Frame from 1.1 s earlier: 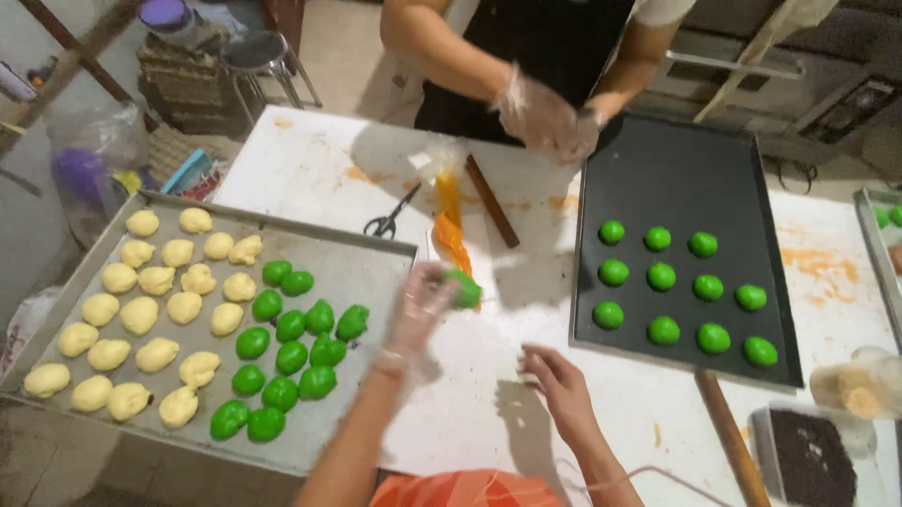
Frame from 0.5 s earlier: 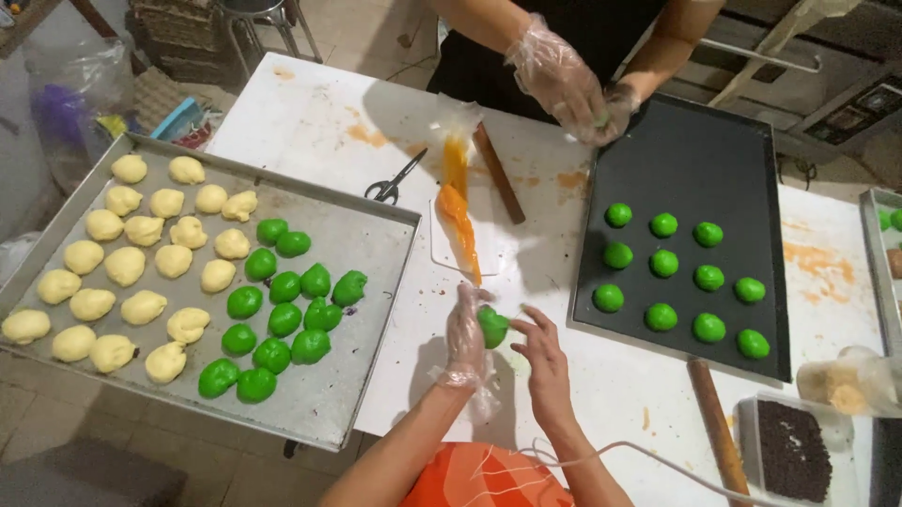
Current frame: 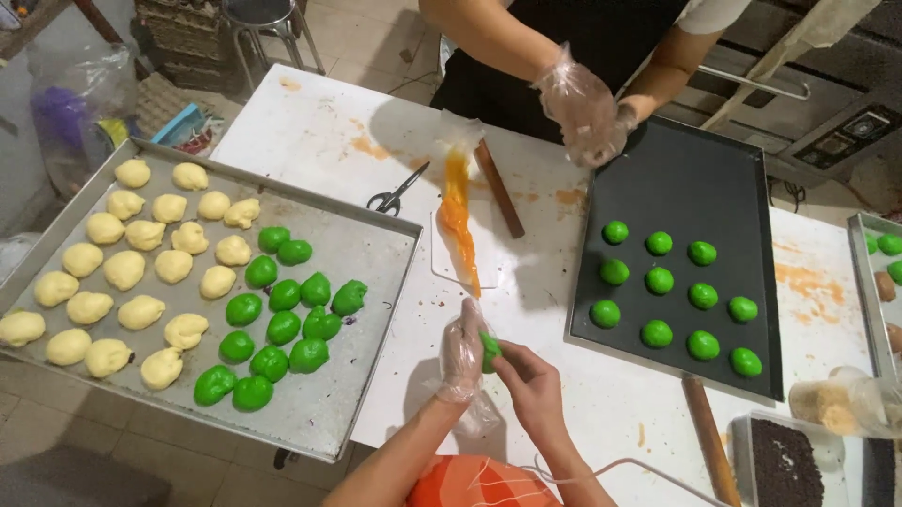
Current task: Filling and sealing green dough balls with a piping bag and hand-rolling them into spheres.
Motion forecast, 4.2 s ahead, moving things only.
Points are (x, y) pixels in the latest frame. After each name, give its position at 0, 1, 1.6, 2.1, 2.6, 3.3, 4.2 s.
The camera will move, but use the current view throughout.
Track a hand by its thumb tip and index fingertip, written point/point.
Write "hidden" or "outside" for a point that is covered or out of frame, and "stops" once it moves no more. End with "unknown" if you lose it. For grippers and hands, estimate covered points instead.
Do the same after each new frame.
green dough ball: (488, 351) (485, 328) (458, 312) (443, 325) (435, 329) (426, 346) (452, 334)
orange piping bag: (457, 211) (457, 211) (457, 211) (457, 206) (463, 215) (475, 219) (461, 239)
left hand: (468, 298)/(478, 340) (492, 332)/(498, 324) (475, 321)/(457, 302) (460, 335)/(448, 311) (450, 340)/(439, 314) (444, 358)/(432, 331) (481, 350)/(464, 327)
right hand: (496, 358)/(491, 344) (470, 365)/(479, 332) (475, 380)/(483, 336) (458, 237)/(489, 225) (468, 244)/(461, 242) (483, 246)/(481, 246) (484, 240)/(478, 278)

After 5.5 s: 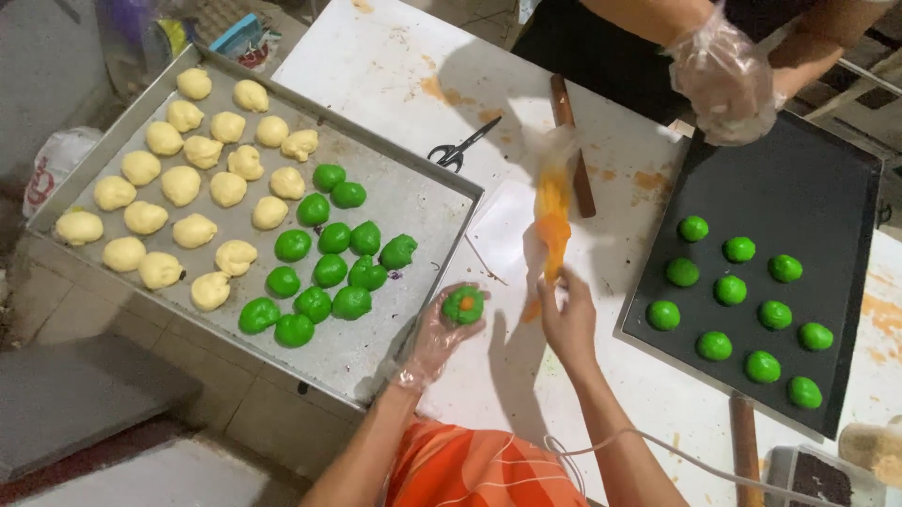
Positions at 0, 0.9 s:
green dough ball: (462, 306) (541, 313)
left hand: (494, 325)/(481, 286) (497, 314)/(517, 295)
right hand: (534, 283)/(556, 275) (565, 322)/(555, 317)

